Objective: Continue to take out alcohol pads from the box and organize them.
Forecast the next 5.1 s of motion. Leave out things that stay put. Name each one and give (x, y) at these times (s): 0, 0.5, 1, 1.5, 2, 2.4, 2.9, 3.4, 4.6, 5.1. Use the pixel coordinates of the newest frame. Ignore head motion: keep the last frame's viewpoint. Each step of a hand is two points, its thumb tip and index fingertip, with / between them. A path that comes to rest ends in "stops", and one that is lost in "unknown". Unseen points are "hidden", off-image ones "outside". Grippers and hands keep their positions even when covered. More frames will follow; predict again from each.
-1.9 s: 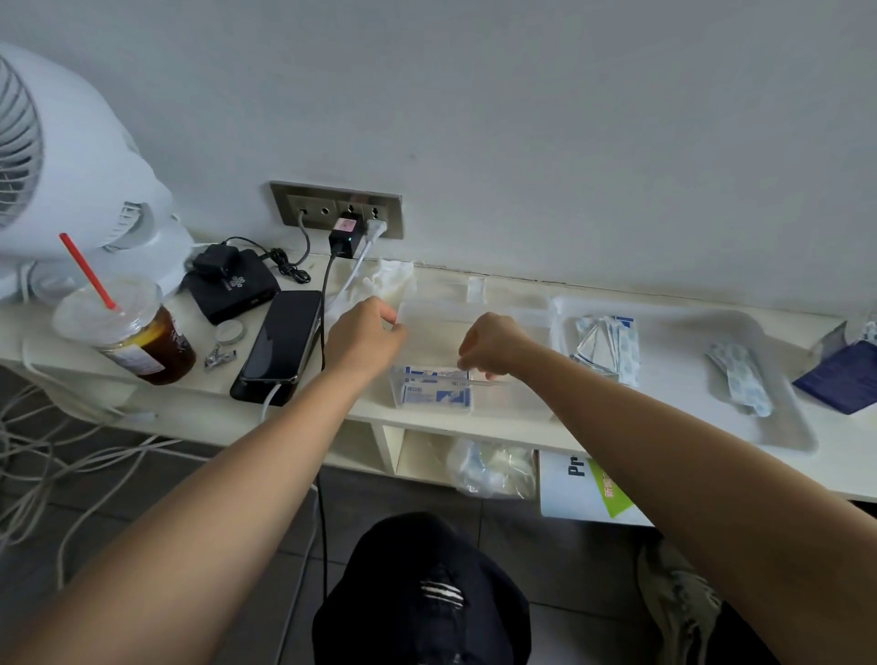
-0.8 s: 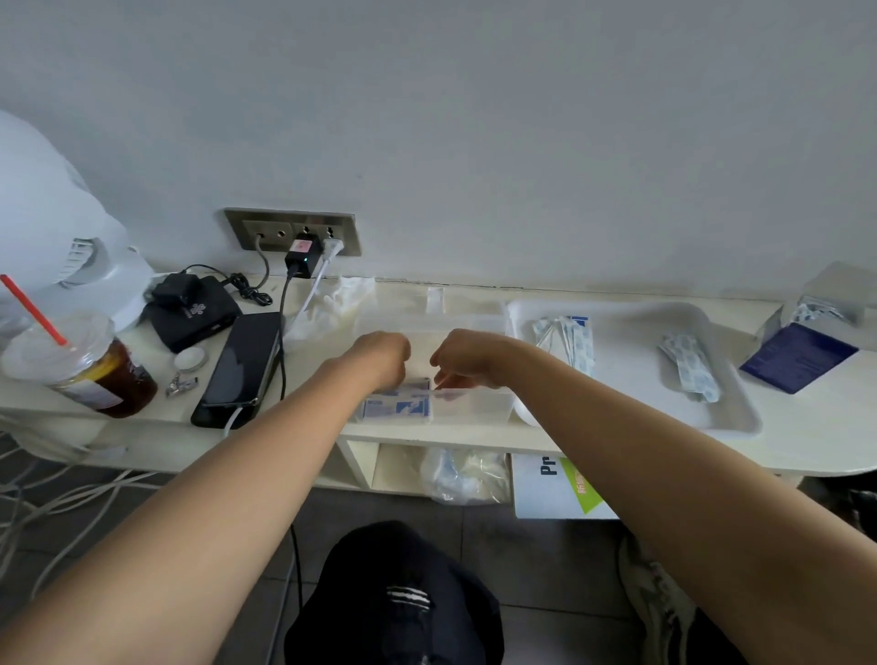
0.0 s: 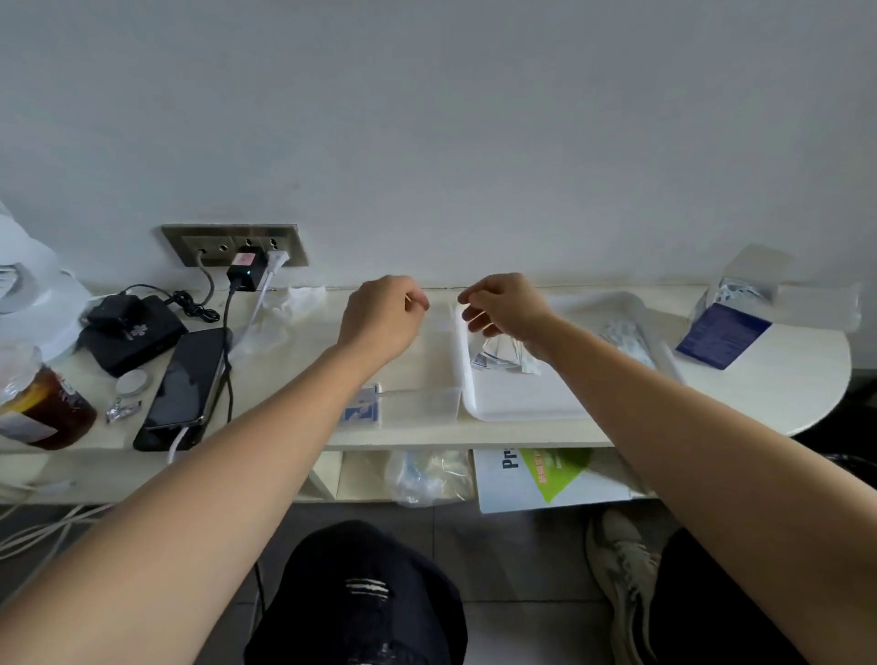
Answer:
stack of blue-and-white packets: hidden hidden hidden hidden hidden (520, 328) (537, 323) (558, 330) (575, 334) (583, 333)
pale patterned packet: hidden (527, 339) (546, 330) (628, 335) (622, 338) hidden hidden hidden hidden hidden
left hand: (409, 297)/(426, 301) (496, 330)/(487, 316) (520, 349)/(492, 331) (544, 346)/(503, 321) (547, 338)/(501, 324) (513, 332)/(506, 340) (530, 324)/(547, 326) (559, 332)/(559, 325) (574, 340)/(566, 329) (564, 335)/(569, 334)
right hand: (481, 302)/(462, 306) (526, 344)/(553, 351) (539, 347)/(557, 349) (615, 349)/(633, 344) (625, 351)/(632, 339) (572, 338)/(567, 334) (550, 312)/(551, 323) (572, 324)/(587, 328) (591, 341)/(599, 311) (593, 334)/(595, 333)

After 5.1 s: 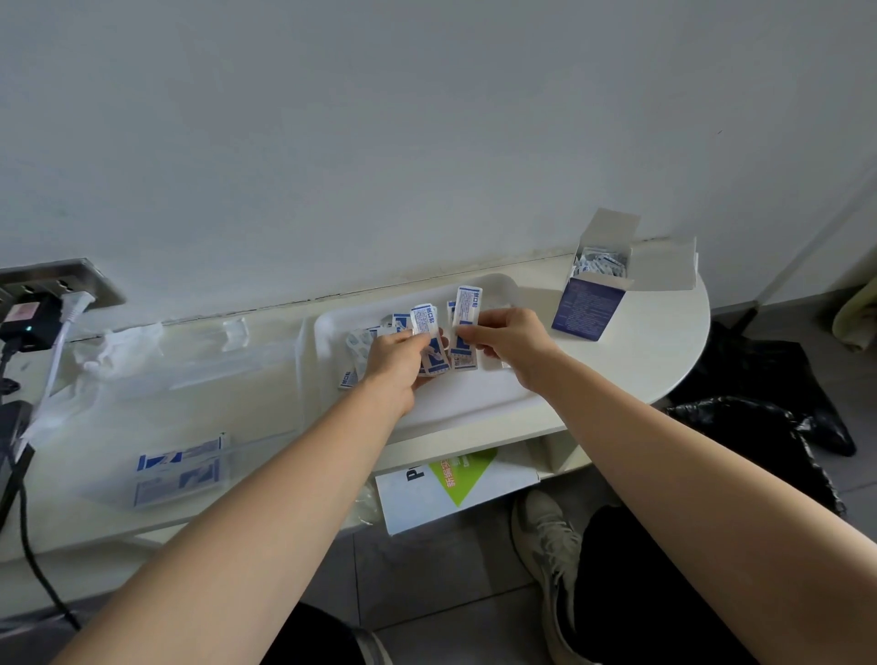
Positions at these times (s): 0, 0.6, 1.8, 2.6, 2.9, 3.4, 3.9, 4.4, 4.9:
stack of blue-and-white packets: (447, 332) (449, 332) (451, 329) (450, 364) (459, 366) (457, 371) (457, 371) (467, 334) (460, 333)
left hand: (429, 336)/(434, 334) (423, 332)/(436, 329) (433, 332)/(447, 318) (439, 370)/(435, 352) (457, 344)/(448, 357) (434, 365)/(444, 355) (430, 358)/(447, 360) (391, 367)/(384, 349) (383, 367)/(375, 349)
right hand: (456, 332)/(458, 330) (455, 336)/(459, 337) (450, 335)/(452, 329) (473, 370)/(473, 359) (481, 367)/(472, 361) (480, 370)/(472, 365) (464, 370)/(461, 371) (475, 341)/(480, 353) (465, 342)/(466, 351)

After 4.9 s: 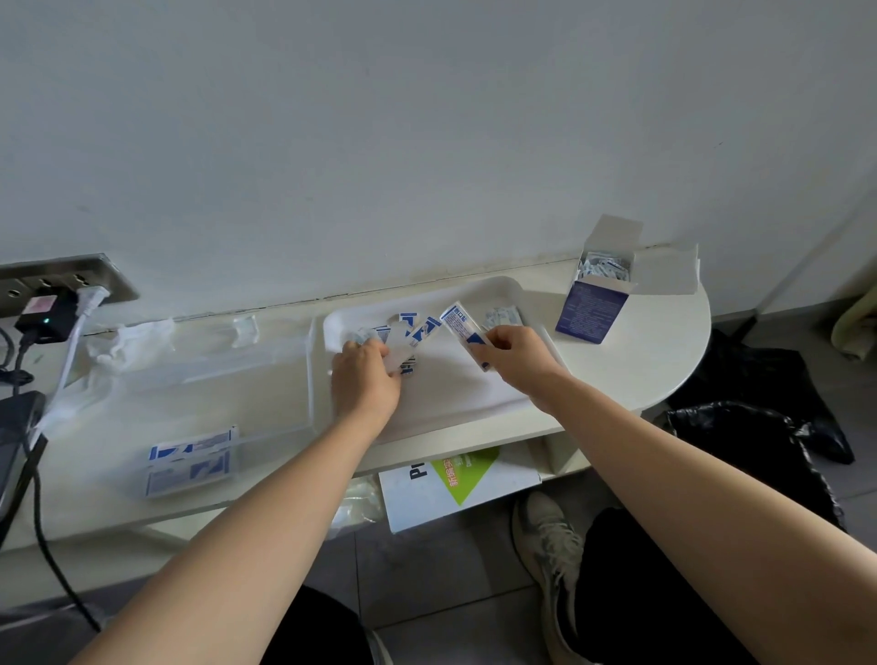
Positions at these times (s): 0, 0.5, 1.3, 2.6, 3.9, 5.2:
stack of blue-and-white packets: (467, 333) (458, 324) (510, 312) (450, 363) (281, 331) (197, 424)
pale patterned packet: hidden (400, 323) (495, 334) hidden hidden hidden
left hand: (391, 365)/(383, 348) (385, 359)/(397, 358) (500, 348)/(494, 346) (436, 359)/(444, 353) (247, 329)/(263, 329) (113, 422)/(102, 401)
right hand: (471, 342)/(472, 352) (458, 343)/(457, 348) (511, 331)/(513, 337) (470, 357)/(460, 352) (301, 326)/(299, 318) (228, 404)/(239, 405)

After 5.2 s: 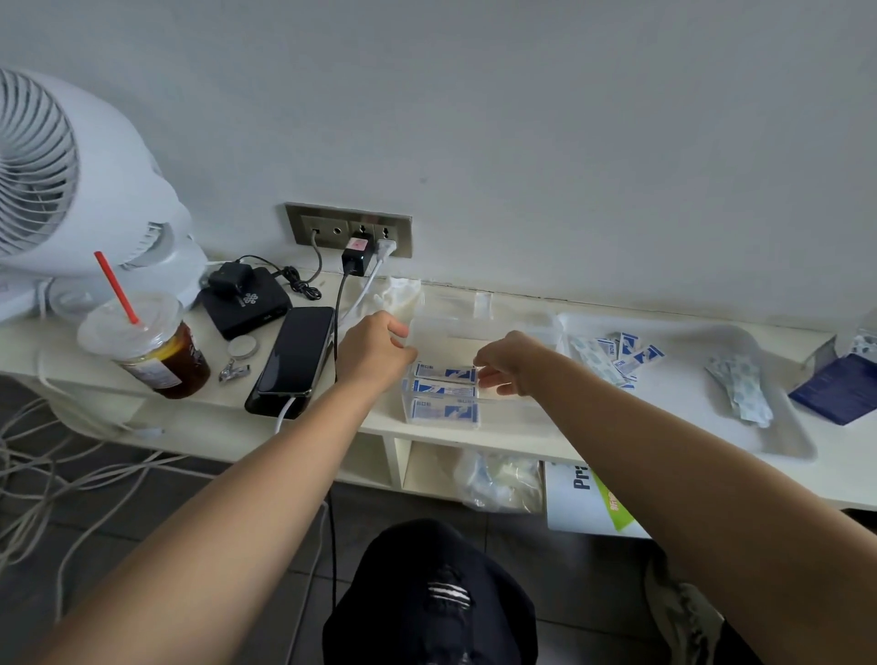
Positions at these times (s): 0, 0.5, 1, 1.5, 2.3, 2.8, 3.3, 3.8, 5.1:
fanned bunch of blue-and-white packets: (640, 359) (640, 359) (652, 366) (663, 372) (667, 366) (695, 340) (720, 347) (699, 353) (717, 360)
pale patterned packet: (592, 358) (592, 358) hidden hidden hidden hidden hidden hidden (634, 334)
left hand: (412, 348)/(404, 330) (413, 329)/(399, 315) (618, 326)/(632, 325) (618, 369)/(599, 344) (633, 345)/(618, 343) (672, 368)/(673, 350) (650, 346)/(657, 346) (624, 348)/(640, 347) (625, 349)/(619, 353)
right hand: (480, 363)/(482, 367) (483, 352)/(483, 357) (650, 356)/(633, 349) (678, 362)/(671, 352) (651, 378)/(670, 362) (675, 348)/(669, 343) (697, 353)/(702, 348) (689, 356)/(680, 358) (702, 359)/(701, 360)

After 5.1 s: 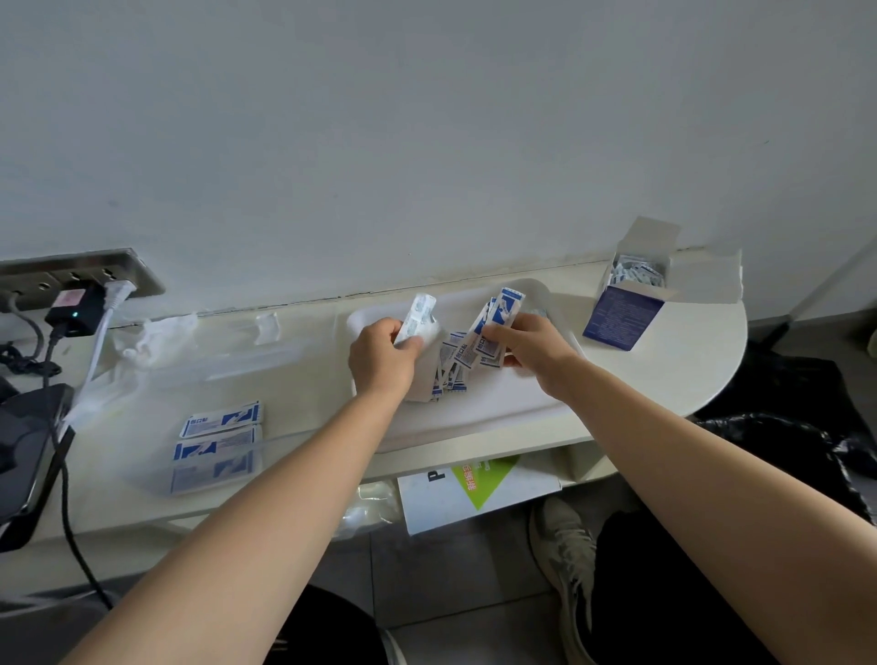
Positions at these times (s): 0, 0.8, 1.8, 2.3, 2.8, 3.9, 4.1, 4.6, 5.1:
fanned bunch of blue-and-white packets: (491, 328) (560, 329) (562, 322) (571, 319) (571, 320) (553, 333) (556, 325) (522, 351) (540, 331)
pale patterned packet: (417, 319) (521, 313) (502, 366) (521, 335) (519, 328) hidden hidden hidden hidden
single blue-and-white packet: hidden hidden (532, 383) (532, 383) (532, 383) (505, 387) (499, 382) (482, 392) hidden
left hand: (413, 338)/(410, 343) (532, 331)/(527, 331) (495, 364)/(494, 360) (504, 344)/(509, 354) (513, 322)/(508, 326) (492, 392)/(479, 378) (484, 385)/(492, 376) (483, 346)/(491, 328) (487, 390)/(479, 370)
right hand: (485, 328)/(482, 331) (558, 327)/(554, 322) (560, 323)/(552, 322) (567, 320)/(560, 317) (569, 320)/(561, 319) (549, 330)/(543, 330) (552, 323)/(547, 324) (513, 355)/(505, 354) (537, 338)/(533, 329)

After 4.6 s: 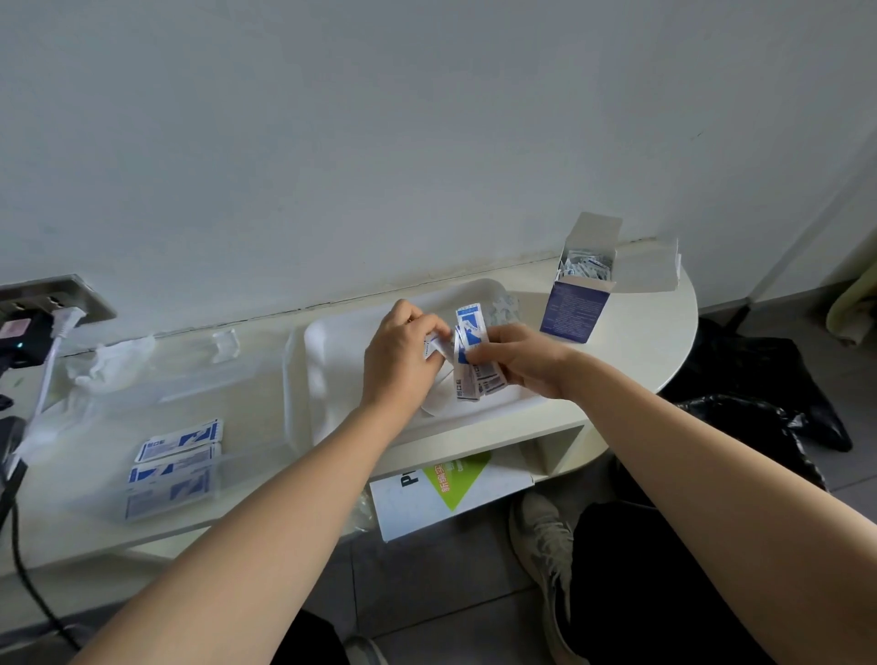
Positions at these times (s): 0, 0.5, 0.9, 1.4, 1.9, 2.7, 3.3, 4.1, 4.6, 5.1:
fanned bunch of blue-and-white packets: (476, 351) (493, 330) (501, 334) (491, 349) (490, 353) (495, 333) (462, 337) (431, 344) (456, 339) (455, 343)
single blue-and-white packet: (438, 394) hidden hidden hidden (462, 401) (446, 334) hidden hidden hidden hidden
single blue-and-white packet: hidden hidden hidden hidden hidden hidden hidden (388, 364) (421, 354) (414, 339)
left hand: (438, 349)/(444, 330) (447, 392)/(439, 372) (460, 398)/(440, 380) (458, 399)/(445, 380) (467, 399)/(450, 386) (430, 343)/(438, 345) (411, 350)/(419, 347) (372, 365)/(356, 336) (418, 366)/(420, 312) (414, 346)/(402, 346)
right hand: (467, 355)/(460, 355) (490, 337)/(486, 329) (498, 338)/(495, 329) (488, 360)/(486, 352) (489, 361)/(485, 356) (489, 339)/(480, 334) (456, 343)/(449, 338) (428, 347)/(428, 345) (455, 342)/(453, 337) (454, 346)/(450, 343)

